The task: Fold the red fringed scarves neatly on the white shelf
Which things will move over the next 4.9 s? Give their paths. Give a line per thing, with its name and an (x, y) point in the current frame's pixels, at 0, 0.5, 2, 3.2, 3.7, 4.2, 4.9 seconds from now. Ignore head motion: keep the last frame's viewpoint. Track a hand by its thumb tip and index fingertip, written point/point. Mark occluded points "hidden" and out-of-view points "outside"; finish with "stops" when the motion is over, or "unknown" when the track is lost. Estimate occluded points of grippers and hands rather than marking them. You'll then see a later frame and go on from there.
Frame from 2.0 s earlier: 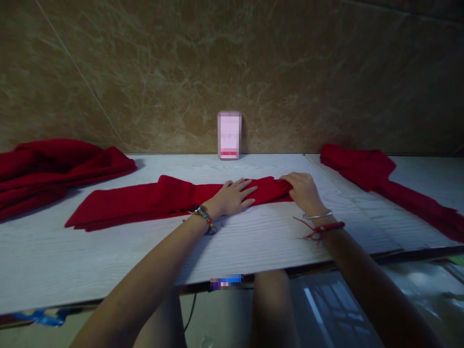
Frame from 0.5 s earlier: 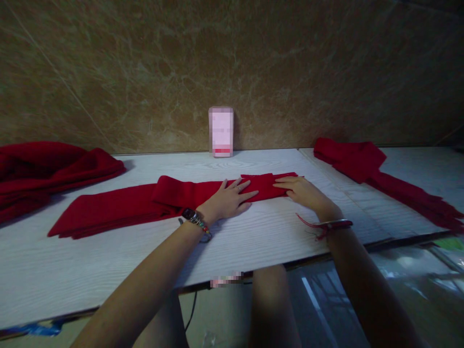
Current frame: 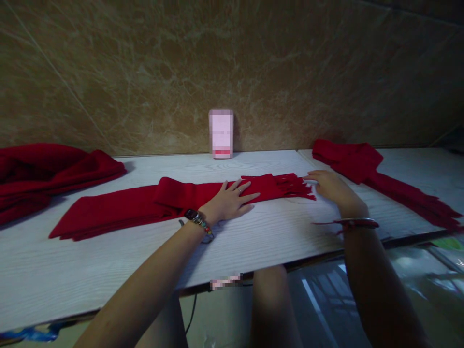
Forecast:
right hand: (318, 183)/(300, 179) (256, 177)/(251, 178) (267, 183)/(266, 182) (282, 184)/(278, 187) (287, 186)/(284, 190) (293, 191)/(290, 194) (306, 180)/(301, 183)

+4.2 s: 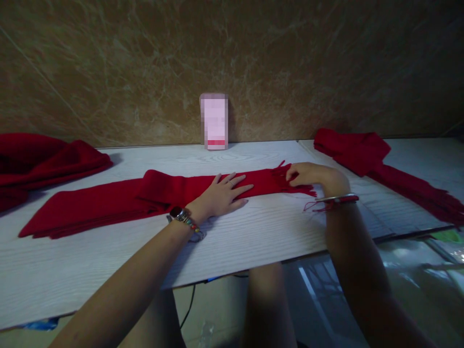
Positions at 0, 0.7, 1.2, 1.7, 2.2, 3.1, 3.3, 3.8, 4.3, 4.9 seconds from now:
right hand: (291, 184)/(287, 187) (306, 172)/(300, 175) (299, 174)/(295, 176) unknown

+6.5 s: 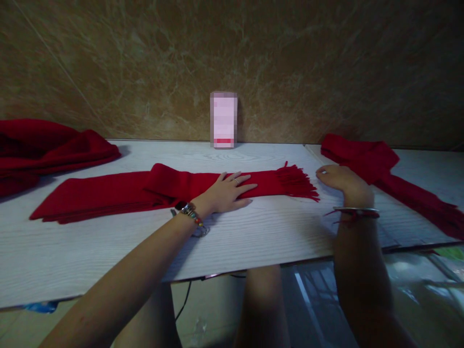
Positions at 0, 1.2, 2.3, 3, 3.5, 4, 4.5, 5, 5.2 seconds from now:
red fringed scarf: (181, 185) (183, 186) (183, 185) (199, 186) (212, 182) stops
right hand: (319, 174)/(313, 178) (265, 168)/(260, 157) (271, 175)/(267, 155) (264, 184)/(255, 175) (277, 192)/(270, 174) (305, 188)/(286, 184) (307, 181)/(286, 175) (305, 186)/(286, 183) (308, 188)/(289, 184)

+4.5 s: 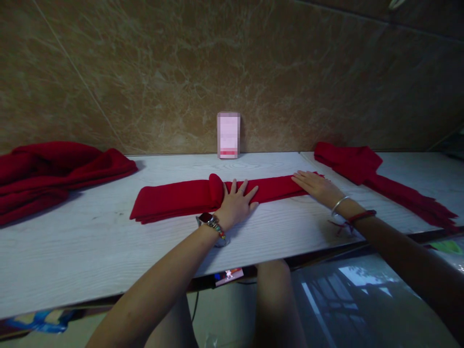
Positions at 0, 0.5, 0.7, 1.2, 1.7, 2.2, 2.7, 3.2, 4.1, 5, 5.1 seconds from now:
left hand: (258, 202)/(257, 187) (257, 202)/(255, 188) (257, 202)/(256, 189) (267, 197)/(264, 191) (290, 195)/(282, 184) (285, 193)/(283, 191) (286, 194)/(282, 194) (285, 194)/(281, 193) (286, 197)/(285, 190) (293, 202)/(294, 192) (293, 203)/(296, 193)
right hand: (305, 184)/(287, 180) (304, 189)/(288, 187) (307, 190)/(290, 188) (307, 192)/(288, 188) (305, 193)/(288, 189) (305, 193)/(291, 188) (285, 181)/(281, 181) (289, 183)/(285, 183) (296, 177)/(288, 171) (311, 173)/(300, 169) (304, 170)/(293, 166)

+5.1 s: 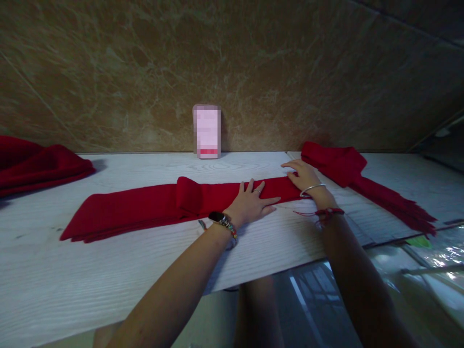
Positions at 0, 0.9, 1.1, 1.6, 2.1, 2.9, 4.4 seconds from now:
red fringed scarf: (201, 198) (202, 197) (203, 197) (198, 194) (221, 198) (200, 199) (206, 201)
right hand: (289, 172)/(279, 167) (280, 178)/(275, 174) (288, 171)/(284, 165) (261, 184)/(254, 177) (262, 183)/(256, 177) (208, 194)/(203, 183) (207, 193)/(202, 186)

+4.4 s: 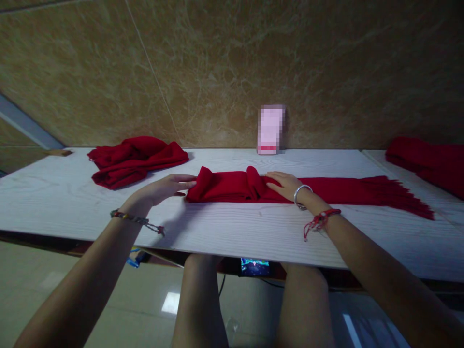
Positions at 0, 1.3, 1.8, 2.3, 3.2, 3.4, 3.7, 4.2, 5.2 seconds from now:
red fringed scarf: (267, 189) (248, 189) (244, 191) (249, 198) (238, 195) (239, 197) (238, 196) (243, 197) (243, 198)
left hand: (200, 184)/(203, 182) (101, 161)/(100, 165) (94, 189)/(89, 190) (133, 196)/(135, 186) (85, 193)/(90, 184) (88, 198)/(94, 184) (95, 198)/(108, 186) (97, 200)/(114, 187) (90, 209)/(115, 193)
right hand: (266, 184)/(261, 178) (266, 184)/(262, 178) (269, 185)/(264, 180) (305, 193)/(295, 185) (230, 213)/(221, 198) (230, 212)/(221, 198) (226, 213)/(216, 198) (170, 206)/(164, 206) (177, 209)/(158, 213)

